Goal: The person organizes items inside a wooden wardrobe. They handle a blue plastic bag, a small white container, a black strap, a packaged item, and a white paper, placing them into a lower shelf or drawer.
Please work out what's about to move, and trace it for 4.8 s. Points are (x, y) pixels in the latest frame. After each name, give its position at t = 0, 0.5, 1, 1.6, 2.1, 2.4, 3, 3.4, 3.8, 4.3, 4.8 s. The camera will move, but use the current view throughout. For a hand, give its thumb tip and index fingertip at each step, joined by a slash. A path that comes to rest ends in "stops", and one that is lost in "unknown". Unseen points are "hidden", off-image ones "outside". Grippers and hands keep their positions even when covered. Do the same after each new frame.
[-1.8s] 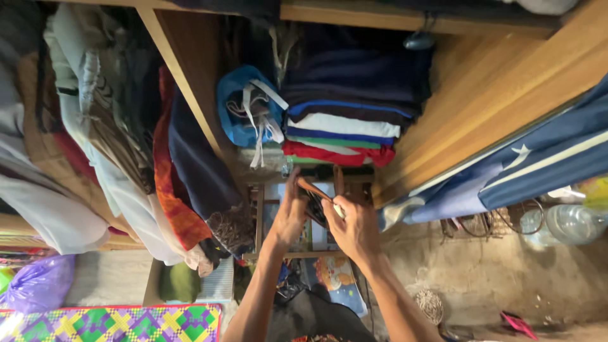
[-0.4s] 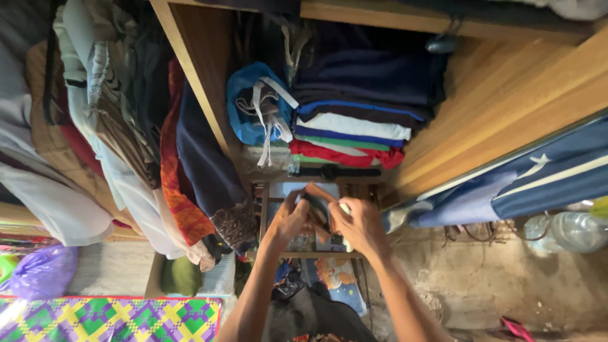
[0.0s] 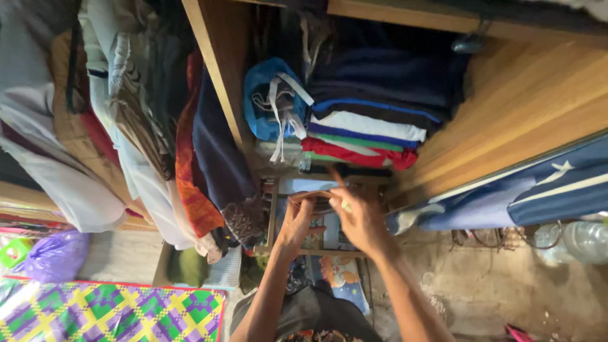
brown leather pouch with strap: (315, 198) (322, 194) (329, 198) (322, 181) (322, 182) (317, 192) (323, 195) (322, 197) (322, 200) (318, 201) (315, 208)
small pale green cloth: (346, 205) (354, 194) (352, 192) (350, 196) (347, 197) (328, 220) (323, 222) (323, 215) (318, 223) (313, 221) (317, 223)
left hand: (306, 200)/(312, 195) (309, 205)/(315, 190) (327, 212)/(332, 196) (303, 198)/(302, 182) (302, 199)/(302, 185) (298, 195)/(301, 189) (305, 203)/(305, 189) (307, 208)/(306, 196) (305, 205)/(305, 197) (299, 207)/(300, 200) (295, 210)/(296, 206)
right hand: (331, 201)/(332, 189) (338, 189)/(341, 167) (341, 191)/(347, 174) (336, 189)/(346, 199) (335, 193)/(343, 199) (319, 218)/(320, 204) (321, 226)/(312, 207) (329, 225)/(318, 211) (317, 227)/(313, 205) (307, 227)/(305, 215) (305, 230)/(304, 218)

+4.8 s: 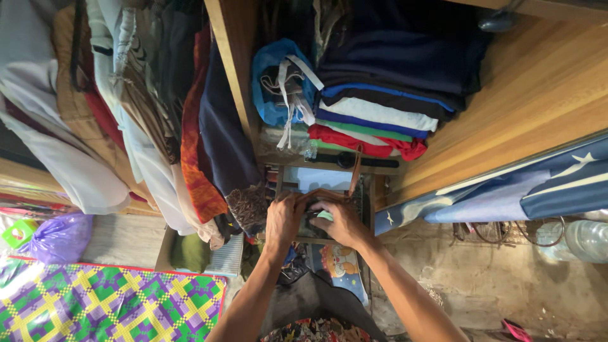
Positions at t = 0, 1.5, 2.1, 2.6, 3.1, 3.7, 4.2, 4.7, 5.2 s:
brown leather pouch with strap: (323, 199) (316, 197) (312, 194) (310, 199) (312, 187) stops
small pale green cloth: (325, 216) hidden hidden hidden (346, 201) (343, 198) stops
left hand: (302, 201)/(303, 197) (296, 199)/(299, 191) (292, 197)/(293, 187) (287, 199)/(292, 194) (293, 188)/(294, 178) (300, 208)/(298, 204) (304, 203)/(302, 191) (304, 200)/(303, 193) (308, 207)/(313, 193)
right hand: (312, 222)/(311, 209) (306, 217)/(302, 209) (302, 216)/(301, 210) (306, 219)/(305, 211) (336, 199)/(338, 185) (331, 194)/(334, 188) (331, 190)/(332, 185) stops

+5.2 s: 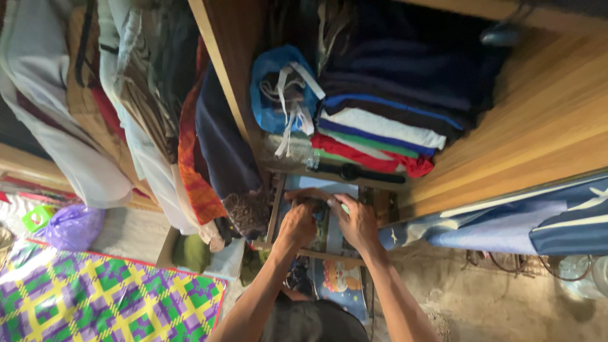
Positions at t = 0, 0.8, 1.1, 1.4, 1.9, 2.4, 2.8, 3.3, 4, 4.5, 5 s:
brown leather pouch with strap: (315, 197) (316, 208) (322, 219) (337, 227) (398, 213) (408, 200) (408, 178) (412, 189) stops
small pale green cloth: (344, 208) (354, 219) (361, 226) (360, 253) (397, 247) (394, 229) (382, 232) (370, 234) (359, 245) (353, 239) (357, 233)
folded white papers: (329, 186) (329, 186) (329, 186) (329, 186) (329, 186) (329, 186) (329, 186) (329, 186) (329, 186) (335, 195) (337, 197)
left hand: (311, 217)/(317, 203) (298, 224)/(288, 196) (308, 195)/(304, 194) (326, 174)/(321, 192) (376, 200)/(389, 177) (418, 169)/(399, 173) (402, 156)/(396, 156) (322, 198)/(326, 200) (323, 215)/(326, 208) (315, 189)/(297, 177) (311, 183)/(303, 190)
right hand: (331, 201)/(333, 194) (339, 208)/(342, 203) (344, 219)/(341, 216) (337, 244)/(345, 230) (395, 230)/(396, 231) (396, 215)/(406, 211) (403, 185)/(423, 162) (362, 220)/(365, 214) (368, 223)/(370, 211) (362, 223)/(365, 214) (366, 231)/(364, 223)

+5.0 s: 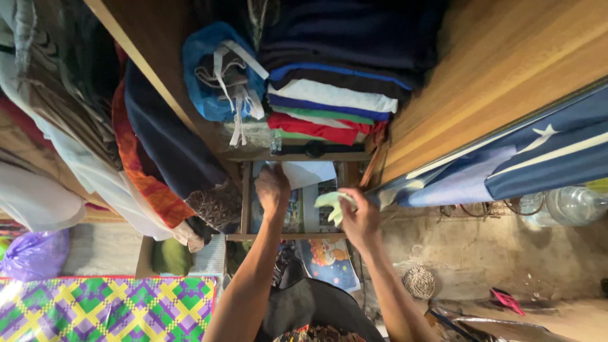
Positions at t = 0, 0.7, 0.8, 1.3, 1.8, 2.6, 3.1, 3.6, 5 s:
folded white papers: (308, 174) (276, 196) (277, 196) (294, 196) (298, 182) (312, 188) (297, 175) (331, 201) (359, 227)
left hand: (280, 164)/(274, 173) (233, 181)/(240, 186) (236, 182)/(245, 193) (279, 194)/(264, 163) (279, 165)/(277, 166) (274, 177)/(276, 172) (258, 157)/(262, 179) (326, 200)/(292, 163) (323, 205)/(313, 169)
right hand: (342, 201)/(339, 194) (330, 189)/(331, 185) (332, 185)/(325, 181) (336, 184)/(329, 185) (328, 182)/(330, 170) (342, 178)/(343, 166) (333, 180)/(330, 182) (352, 189)/(336, 193) (354, 184)/(336, 187)

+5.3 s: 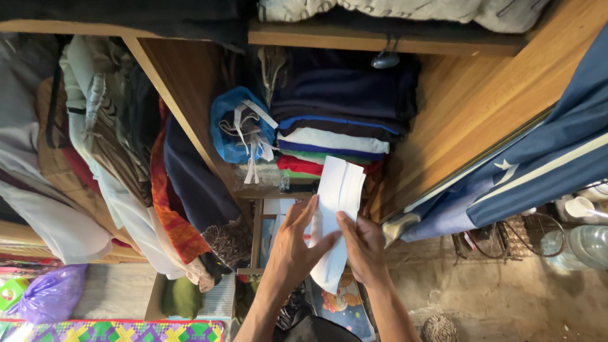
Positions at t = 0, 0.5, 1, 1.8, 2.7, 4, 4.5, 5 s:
folded white papers: (334, 217) (331, 208) (331, 212) (311, 209) (314, 215) (316, 216) (318, 212) (315, 207)
left hand: (338, 236)/(314, 194) (256, 205)/(260, 206) (304, 219)/(306, 205) (244, 207)/(256, 214) (325, 242)/(304, 211) (328, 240)/(310, 213) (325, 228)/(316, 212) (313, 215)/(316, 201)
right hand: (342, 218)/(331, 225) (391, 204)/(386, 216) (357, 211)/(345, 209) (375, 199)/(364, 201) (337, 218)/(322, 223) (334, 225)/(328, 226) (341, 215)/(332, 213) (320, 227)/(324, 216)

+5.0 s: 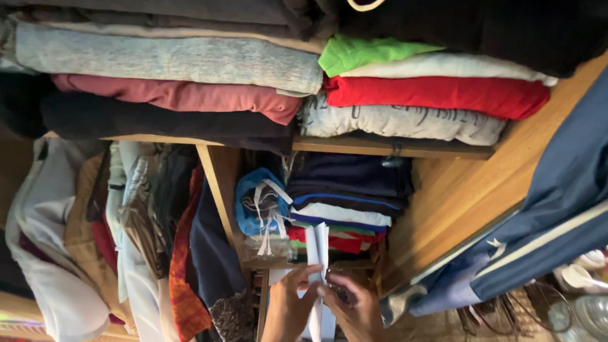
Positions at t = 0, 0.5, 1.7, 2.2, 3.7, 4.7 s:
folded white papers: (317, 271) (308, 276) (294, 264) (298, 268) (297, 283) (315, 280)
left hand: (316, 279)/(319, 265) (311, 271)/(302, 256) (297, 276)/(297, 266) (293, 277)/(298, 266) (297, 275)/(303, 283) (258, 272)/(237, 262)
right hand: (322, 291)/(326, 279) (331, 277)/(327, 274) (319, 279)/(314, 262) (317, 276)/(312, 273) (310, 293)/(309, 281) (380, 266)/(376, 260)

